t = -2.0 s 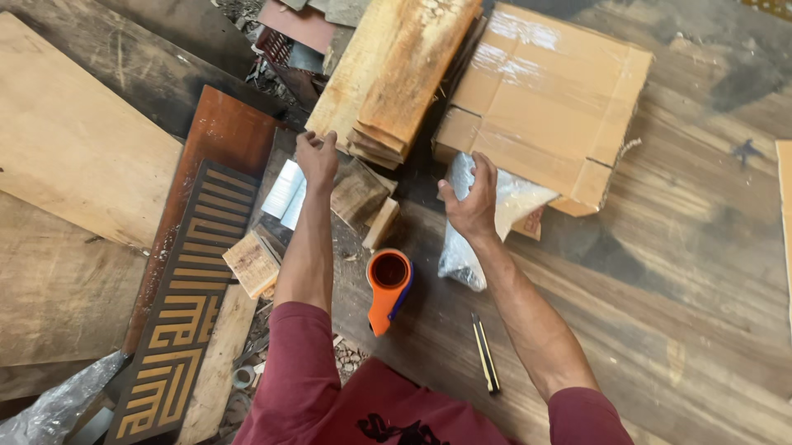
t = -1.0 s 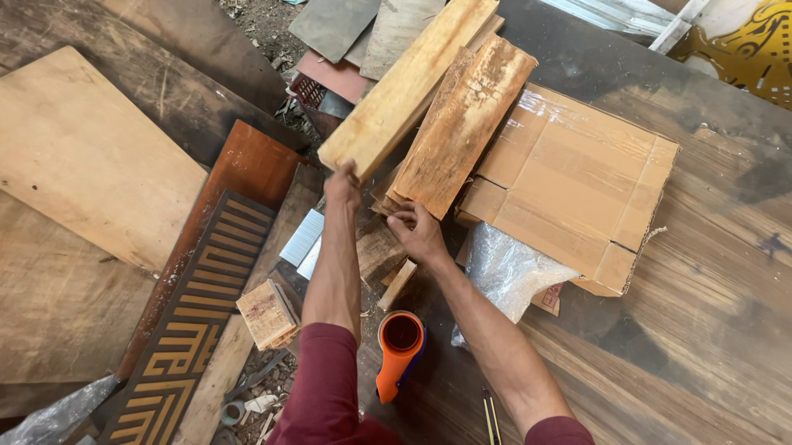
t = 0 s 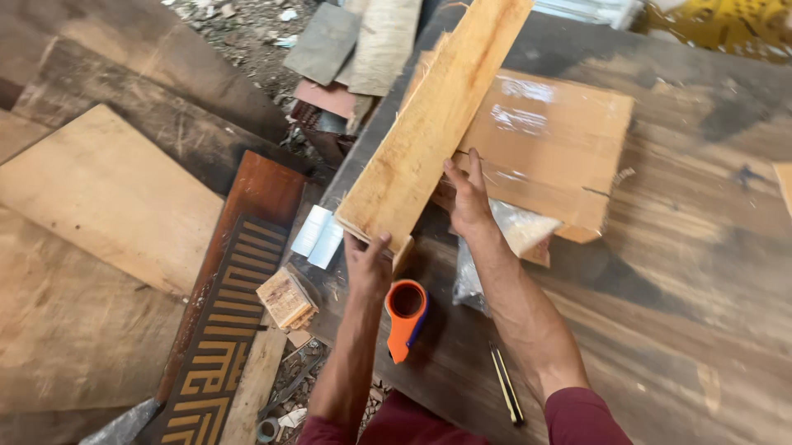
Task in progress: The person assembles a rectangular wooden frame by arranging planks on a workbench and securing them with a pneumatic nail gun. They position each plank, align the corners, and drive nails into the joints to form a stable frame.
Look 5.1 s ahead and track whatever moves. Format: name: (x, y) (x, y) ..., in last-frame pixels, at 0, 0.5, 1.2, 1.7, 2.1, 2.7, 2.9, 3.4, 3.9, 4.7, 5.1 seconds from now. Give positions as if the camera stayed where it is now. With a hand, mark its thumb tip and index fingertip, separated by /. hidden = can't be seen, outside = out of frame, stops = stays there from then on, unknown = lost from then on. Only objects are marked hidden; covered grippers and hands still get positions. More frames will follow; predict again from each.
long pale wooden plank: (436, 114) (684, 221) (698, 287) (713, 294) (703, 288) (702, 269) (698, 284) stops
long pale wooden plank: (433, 124) (685, 230) (712, 293) (731, 301) (726, 297) (728, 278) stops
short orange-brown plank with a pale patch: (430, 115) (430, 115) (430, 115) (430, 115) (430, 115) (430, 115) (430, 115) (430, 115) (428, 103) (437, 103) (451, 117)
stack of short brown knotted planks: (418, 132) (424, 134) (424, 134) (424, 134) (424, 134) (424, 134) (424, 134) (424, 134) (424, 121) (417, 116) (426, 137)
left hand: (391, 231)/(354, 207) (580, 336)/(558, 301) outside/(694, 377) outside/(690, 377) outside/(684, 371) (689, 406)/(642, 345) (629, 360)/(587, 318) (436, 231)/(400, 214) (392, 151)/(374, 157) (404, 157)/(391, 174) (423, 183)/(399, 192)
right hand: (453, 157)/(470, 151) (638, 260)/(708, 253) (683, 350)/(726, 321) (720, 357)/(747, 332) (702, 352)/(738, 325) (682, 345)/(737, 317) (645, 334)/(681, 306) (513, 259)/(527, 239) (419, 170)/(437, 175) (404, 153)/(417, 160) (434, 186)/(438, 181)

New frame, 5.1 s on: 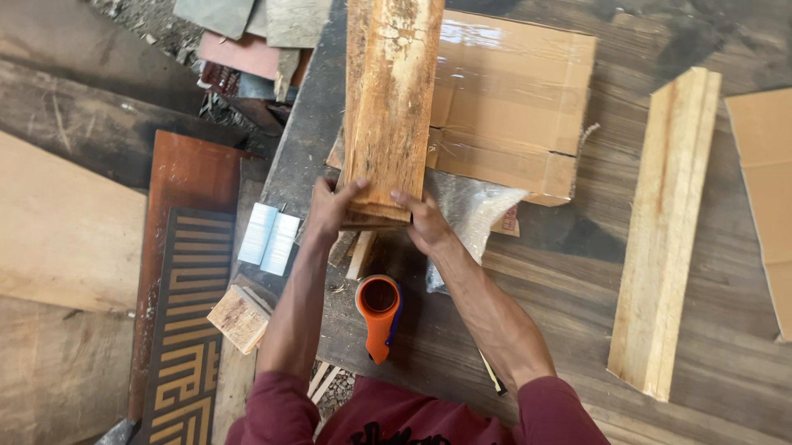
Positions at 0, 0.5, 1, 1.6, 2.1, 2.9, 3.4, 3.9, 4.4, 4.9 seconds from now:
long pale wooden plank: (660, 232) (660, 232) (660, 232) (660, 232) (645, 229) (680, 251) (690, 247) stops
long pale wooden plank: (686, 237) (686, 237) (686, 237) (686, 237) (668, 236) (700, 256) (714, 247) (759, 277) outside outside
short orange-brown plank with a pale patch: (394, 93) (572, 188) (633, 259) (615, 276) (610, 275) (624, 275) (661, 300) (705, 302) outside outside
stack of short brown knotted planks: (366, 117) (515, 192) (581, 254) (565, 268) (559, 268) (568, 258) stops
left hand: (372, 182)/(345, 187) (513, 300)/(476, 257) (582, 359)/(549, 329) (561, 356)/(525, 327) (583, 369)/(540, 329) (613, 359)/(599, 318) (636, 364)/(626, 339) (656, 382)/(645, 354) (757, 401)/(747, 374) (782, 433)/(782, 413)
right hand: (385, 186)/(389, 170) (526, 309)/(540, 276) (584, 378)/(597, 354) (601, 377)/(616, 351) (623, 368)/(666, 338) (667, 370)/(680, 346) (662, 363)/(679, 349) (690, 374)/(701, 370) outside (762, 440)/(779, 394)

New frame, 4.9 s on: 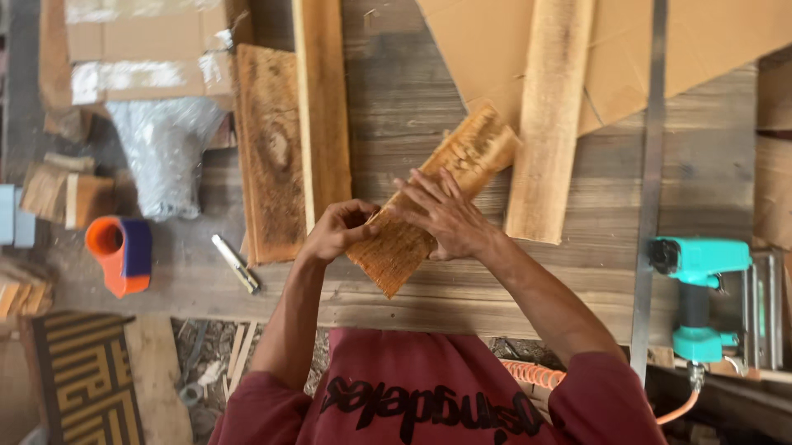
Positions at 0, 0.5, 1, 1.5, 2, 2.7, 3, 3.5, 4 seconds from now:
long pale wooden plank: (322, 111) (320, 113) (364, 112) (366, 113) (367, 115) (363, 104) stops
short orange-brown plank with a pale patch: (433, 200) (416, 207) (472, 185) (479, 178) (488, 169) (517, 112) (479, 170) (470, 177) (471, 176)
left hand: (383, 233)/(383, 216) (323, 231)/(308, 221) (399, 220)/(377, 195) (402, 229)/(381, 192) (400, 228)/(378, 194) (394, 215)/(376, 181) (398, 216)/(379, 179) (393, 218)/(371, 183) (393, 217)/(370, 181)
right hand: (429, 254)/(391, 202) (405, 261)/(354, 207) (440, 224)/(415, 162) (449, 219)/(415, 160) (458, 201)/(436, 174) (543, 107)/(562, 105) (519, 172)/(535, 183) (434, 218)/(443, 162) (434, 217)/(411, 156)

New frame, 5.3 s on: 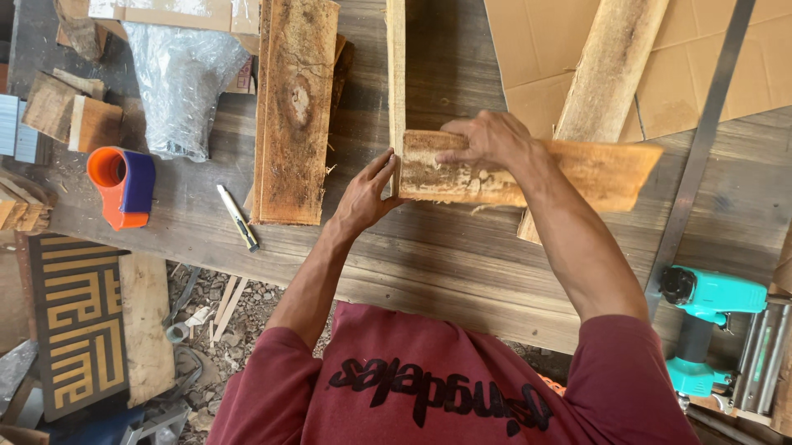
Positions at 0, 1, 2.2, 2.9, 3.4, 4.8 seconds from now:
long pale wooden plank: (396, 67) (395, 71) (397, 66) (391, 67) (412, 16) (412, 16)
short orange-brown plank with a pale patch: (525, 171) (503, 160) (504, 160) (496, 160) (517, 170) (517, 170)
teal pneumatic nail gun: (710, 315) (710, 315) (710, 315) (710, 315) (710, 315) outside
left hand: (407, 201)/(394, 157) (413, 201)/(397, 155) (414, 201)/(396, 148) (415, 206)/(393, 145) (511, 255)/(522, 199) outside
right hand: (436, 157)/(447, 132) (433, 200)/(410, 135) (435, 201)/(411, 139) (433, 209)/(410, 140) (561, 232)/(602, 210) (759, 402)/outside

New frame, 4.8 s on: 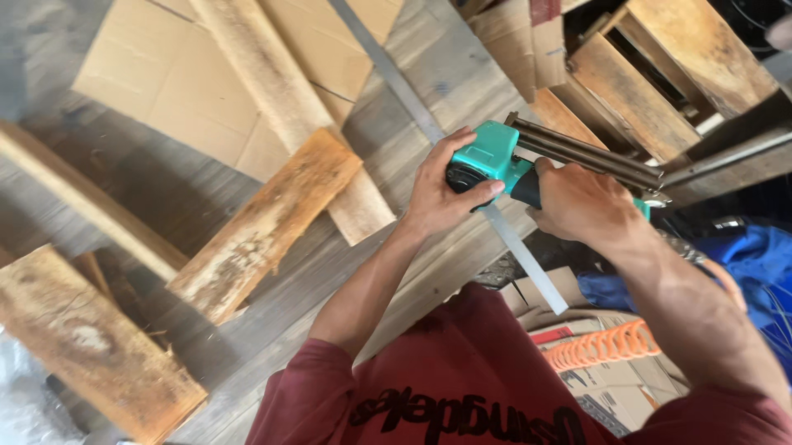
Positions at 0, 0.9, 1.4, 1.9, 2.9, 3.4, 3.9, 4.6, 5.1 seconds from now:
long pale wooden plank: (87, 198) (133, 235) (134, 226) (148, 238) (136, 229) (125, 224) (126, 228) (141, 242) (142, 237)
teal pneumatic nail gun: (514, 167) (144, 262) (147, 242) (152, 255) (119, 232) (100, 230) (117, 221) (159, 268) (167, 273)
left hand: (504, 189)/(475, 135) (197, 294)/(169, 296) (222, 294)/(204, 294) (221, 296)/(202, 298) (217, 296)/(200, 300) (215, 296)/(189, 301) (215, 298)/(167, 323) (203, 321)/(196, 316) (217, 319)/(204, 316)
right hand: (542, 212)/(542, 167) (213, 274)/(214, 241) (210, 239)/(209, 220) (209, 249)/(206, 233) (185, 215)/(181, 212) (167, 213)/(164, 209) (186, 212)/(184, 204) (221, 247)/(214, 242) (229, 266)/(232, 248)

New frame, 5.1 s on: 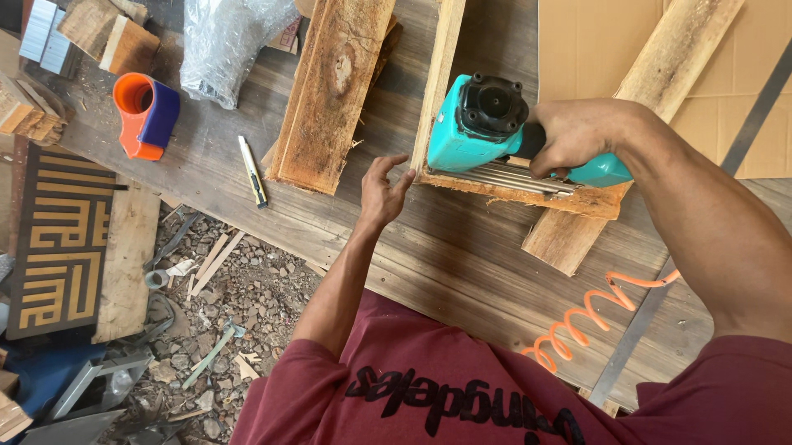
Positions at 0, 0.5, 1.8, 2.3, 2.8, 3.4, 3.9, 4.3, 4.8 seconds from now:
long pale wooden plank: (441, 62) (438, 67) (441, 58) (437, 58) (441, 50) (437, 62) (439, 63) (479, 27) (479, 27)
teal pneumatic nail gun: (495, 131) (496, 140) (499, 112) (498, 114) (503, 94) (498, 106) (521, 114) (688, 172) (704, 240)
left hand: (413, 173)/(407, 159) (419, 173)/(402, 149) (418, 174)/(399, 144) (418, 174)/(395, 142) (418, 173)/(395, 141) (418, 174)/(394, 140) (417, 174)/(390, 140) (510, 188)/(511, 150) (588, 228)/(608, 183)
right hand: (528, 182)/(535, 170) (528, 183)/(539, 172) (523, 164)/(538, 156) (524, 165)/(537, 156) (537, 143)/(537, 131) (536, 153)/(541, 141) (537, 168)/(550, 154) (690, 224)/(712, 214) (677, 254)/(712, 255)

